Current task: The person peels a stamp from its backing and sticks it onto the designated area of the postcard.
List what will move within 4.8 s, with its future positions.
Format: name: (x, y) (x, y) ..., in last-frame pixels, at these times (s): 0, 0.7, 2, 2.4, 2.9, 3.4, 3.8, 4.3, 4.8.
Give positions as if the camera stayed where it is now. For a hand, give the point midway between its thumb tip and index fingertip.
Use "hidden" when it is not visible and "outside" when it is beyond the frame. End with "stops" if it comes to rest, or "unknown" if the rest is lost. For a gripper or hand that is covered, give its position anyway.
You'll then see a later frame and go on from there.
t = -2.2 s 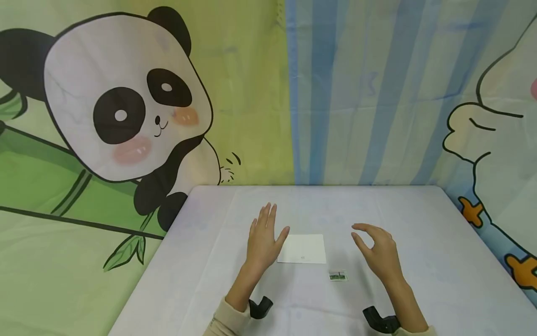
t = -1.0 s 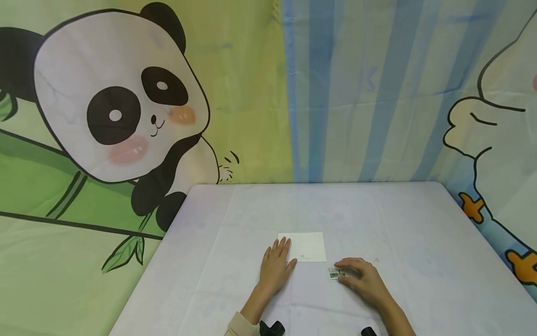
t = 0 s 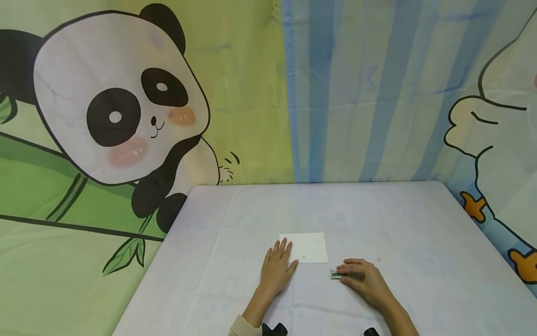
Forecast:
green picture stamp: (337, 274) (335, 273) (330, 266) (329, 266) (328, 266) (326, 264) stops
right hand: (337, 277) (338, 274) (332, 262) (330, 262) (328, 264) (327, 262) (324, 262) (318, 264) (320, 266)

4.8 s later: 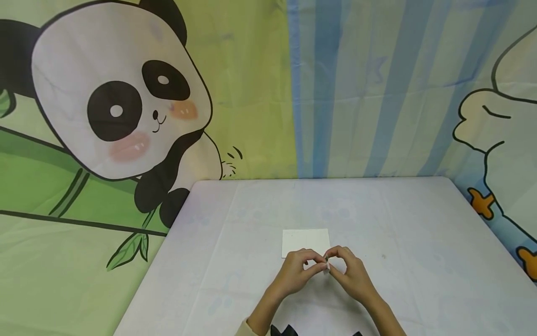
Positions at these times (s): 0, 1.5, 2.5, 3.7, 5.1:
green picture stamp: (326, 264) (319, 263) (320, 263) (326, 254) (323, 250)
white stamp backing paper: (327, 265) (321, 264) (322, 263) (340, 248) (383, 252)
left hand: (326, 267) (321, 262) (321, 264) (320, 259) (316, 255)
right hand: (324, 264) (322, 264) (324, 264) (346, 249) (385, 249)

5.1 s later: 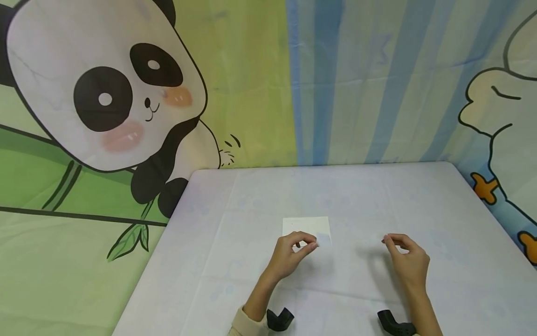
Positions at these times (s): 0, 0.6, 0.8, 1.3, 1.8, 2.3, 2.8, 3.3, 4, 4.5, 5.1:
white stamp backing paper: (383, 242) (388, 249) (391, 249) stops
right hand: (385, 238) (403, 250) (405, 254) (406, 255) (405, 247) (347, 234) (332, 240) (332, 243) stops

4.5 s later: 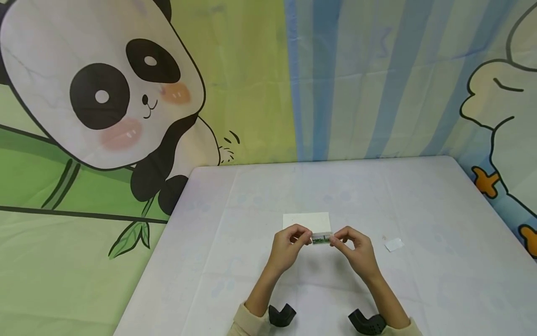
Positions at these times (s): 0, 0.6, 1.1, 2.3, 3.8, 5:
green picture stamp: (321, 239) (321, 238) (319, 234) (319, 217) stops
left hand: (310, 235) (309, 234) (308, 229) (309, 212) stops
right hand: (330, 241) (329, 239) (328, 235) (326, 218) stops

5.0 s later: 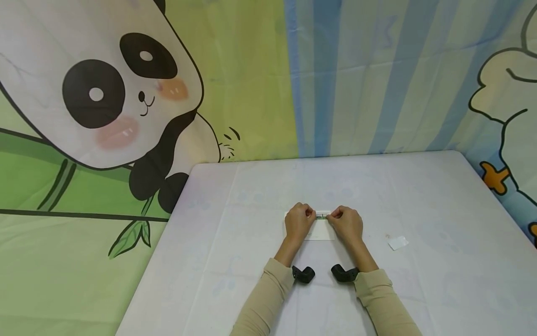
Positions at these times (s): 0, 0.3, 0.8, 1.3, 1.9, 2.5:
left hand: (310, 213) (310, 213) (310, 213) (308, 211) (291, 210) unknown
right hand: (329, 218) (329, 218) (330, 218) (330, 218) (314, 214) (306, 220)

